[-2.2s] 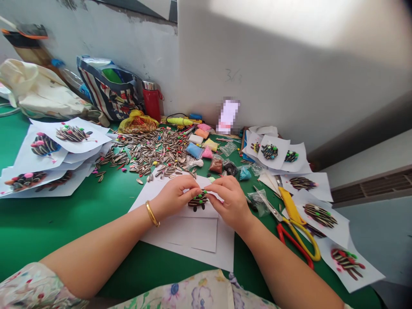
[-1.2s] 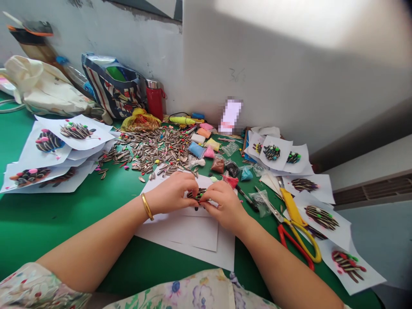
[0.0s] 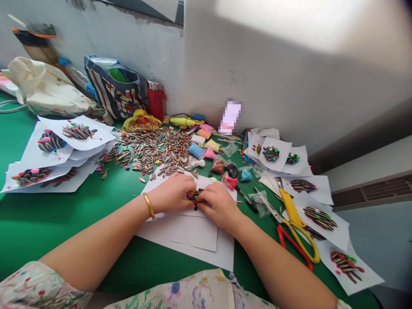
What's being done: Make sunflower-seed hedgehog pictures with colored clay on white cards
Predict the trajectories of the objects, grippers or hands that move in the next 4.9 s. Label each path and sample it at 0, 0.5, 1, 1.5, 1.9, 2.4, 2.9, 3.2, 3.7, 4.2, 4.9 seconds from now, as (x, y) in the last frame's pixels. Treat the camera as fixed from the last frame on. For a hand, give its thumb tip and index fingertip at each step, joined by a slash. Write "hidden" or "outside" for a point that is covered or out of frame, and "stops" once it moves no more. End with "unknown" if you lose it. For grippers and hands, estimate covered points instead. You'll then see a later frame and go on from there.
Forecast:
left hand: (194, 203)/(189, 199) (181, 179)/(178, 180) (195, 204)/(191, 209) (193, 206)/(188, 209) (191, 204)/(189, 207) (192, 203)/(189, 205) (190, 202)/(190, 206) (190, 202)/(191, 205) (187, 204)/(188, 205) (191, 204)/(192, 206) (192, 203)/(191, 206)
right hand: (198, 203)/(197, 202) (218, 187)/(215, 188) (208, 202)/(207, 204) (203, 206)/(202, 208) (202, 206)/(201, 208) (200, 207)/(199, 207) (199, 207)/(197, 206) (199, 205)/(197, 206) (197, 203)/(198, 207) (195, 204)/(197, 206) (200, 206)/(203, 210)

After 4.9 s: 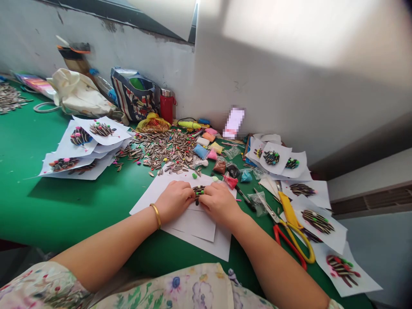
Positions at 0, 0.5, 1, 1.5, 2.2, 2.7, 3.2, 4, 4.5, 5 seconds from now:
left hand: (194, 197)/(193, 200) (194, 197)/(193, 200) (194, 197)/(193, 200) (194, 197)/(193, 200) (194, 197)/(193, 199) (194, 198)/(192, 200) (193, 198)/(192, 199) (183, 182)/(182, 182) (182, 182)/(182, 185) (181, 182)/(182, 186)
right hand: (201, 200)/(203, 204) (200, 200)/(203, 203) (202, 200)/(201, 202) (201, 198)/(199, 199) (204, 197)/(202, 196) (212, 189)/(209, 189) (213, 188)/(210, 189) (220, 188)/(218, 190) (227, 177)/(221, 172) (239, 138)/(234, 128)

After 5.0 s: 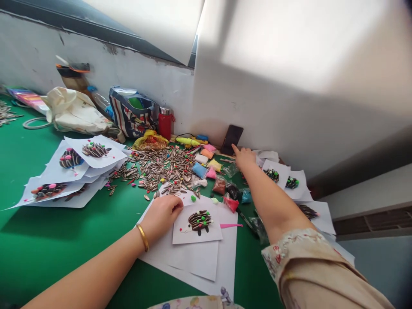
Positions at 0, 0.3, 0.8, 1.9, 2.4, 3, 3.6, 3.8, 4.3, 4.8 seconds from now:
white card with seed hedgehog and green clay dots: (198, 221) (198, 221) (200, 218) (243, 192) (273, 175) stops
small blank white paper sheet: (190, 249) (190, 249) (190, 249) (190, 249) (190, 249) (190, 249) (190, 249) (190, 249) (206, 261) (224, 228)
left hand: (181, 207)/(181, 210) (180, 207)/(181, 211) (181, 206)/(184, 209) (185, 200)/(186, 200) (187, 204)/(188, 203) (193, 242)/(203, 228) (201, 248)/(211, 231) (196, 219)/(202, 212) (193, 214)/(194, 210) (201, 190)/(200, 186)
right hand: (239, 155)/(234, 145) (238, 153)/(235, 143) (228, 197)/(225, 198) (254, 205)/(257, 206) (289, 181)/(295, 182) (255, 205)/(253, 200) (222, 219)/(217, 213) (222, 219)/(217, 214) (228, 215)/(221, 208) (229, 202)/(222, 196)

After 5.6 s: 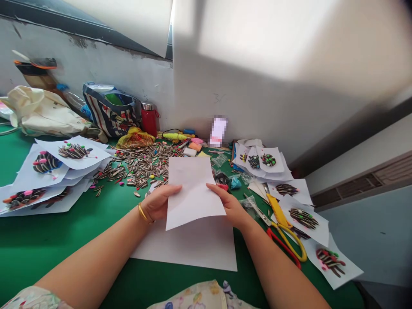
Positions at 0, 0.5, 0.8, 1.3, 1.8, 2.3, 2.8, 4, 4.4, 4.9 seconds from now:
small blank white paper sheet: (193, 191) (193, 183) (188, 188) (201, 196) (201, 199) (203, 208) (202, 211) (201, 213) (201, 214) (200, 217)
left hand: (183, 186)/(193, 186) (180, 183)/(188, 174) (186, 186)/(185, 178) (194, 193)/(193, 188) (191, 189)/(189, 193) (194, 195)/(193, 194) (193, 193)/(191, 195) (192, 191)/(190, 196) stops
right hand: (212, 204)/(207, 188) (212, 187)/(212, 190) (212, 184)/(219, 168) (214, 190)/(215, 187) (215, 190)/(213, 190) (210, 196)/(209, 198) (209, 198)/(207, 199) (208, 199)/(210, 202) (208, 200)/(209, 203) (206, 204)/(209, 207)

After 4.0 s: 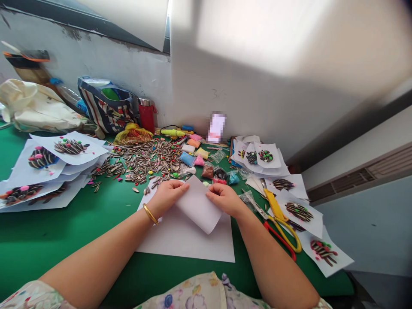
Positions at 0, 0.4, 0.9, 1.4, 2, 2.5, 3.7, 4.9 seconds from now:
small blank white paper sheet: (200, 203) (200, 204) (198, 207) (196, 191) (196, 193) (196, 196) (200, 181) (198, 223)
left hand: (191, 186)/(189, 192) (190, 186)/(188, 192) (190, 185)/(187, 191) (194, 190)/(194, 185) (189, 184)/(188, 180) (176, 172)/(176, 178) (185, 179)/(187, 180) (192, 204)/(194, 208)
right hand: (206, 194)/(208, 197) (206, 195)/(208, 198) (205, 199)/(207, 201) (206, 188)/(204, 190) (206, 188)/(205, 190) (205, 191)/(205, 193) (208, 188)/(206, 188) (204, 204)/(199, 207)

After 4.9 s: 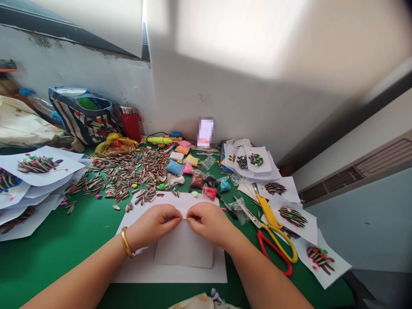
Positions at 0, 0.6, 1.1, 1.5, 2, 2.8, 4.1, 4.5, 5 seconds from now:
small blank white paper sheet: (185, 243) (190, 229) (184, 238) (181, 229) (176, 213) (192, 208) (176, 197) (175, 198) (172, 195)
left hand: (178, 221)/(182, 225) (166, 204)/(168, 206) (180, 218)/(180, 223) (174, 210)/(173, 217) (168, 200)/(166, 206) (162, 193)/(161, 194) (174, 197)/(180, 195) (173, 197)/(179, 196) (171, 196)/(177, 193)
right hand: (192, 220)/(187, 224) (199, 212)/(195, 217) (191, 220)/(187, 223) (199, 214)/(196, 218) (212, 199)/(207, 201) (205, 198)/(200, 201) (269, 245)/(259, 228) (268, 239)/(261, 225) (267, 239)/(264, 224)

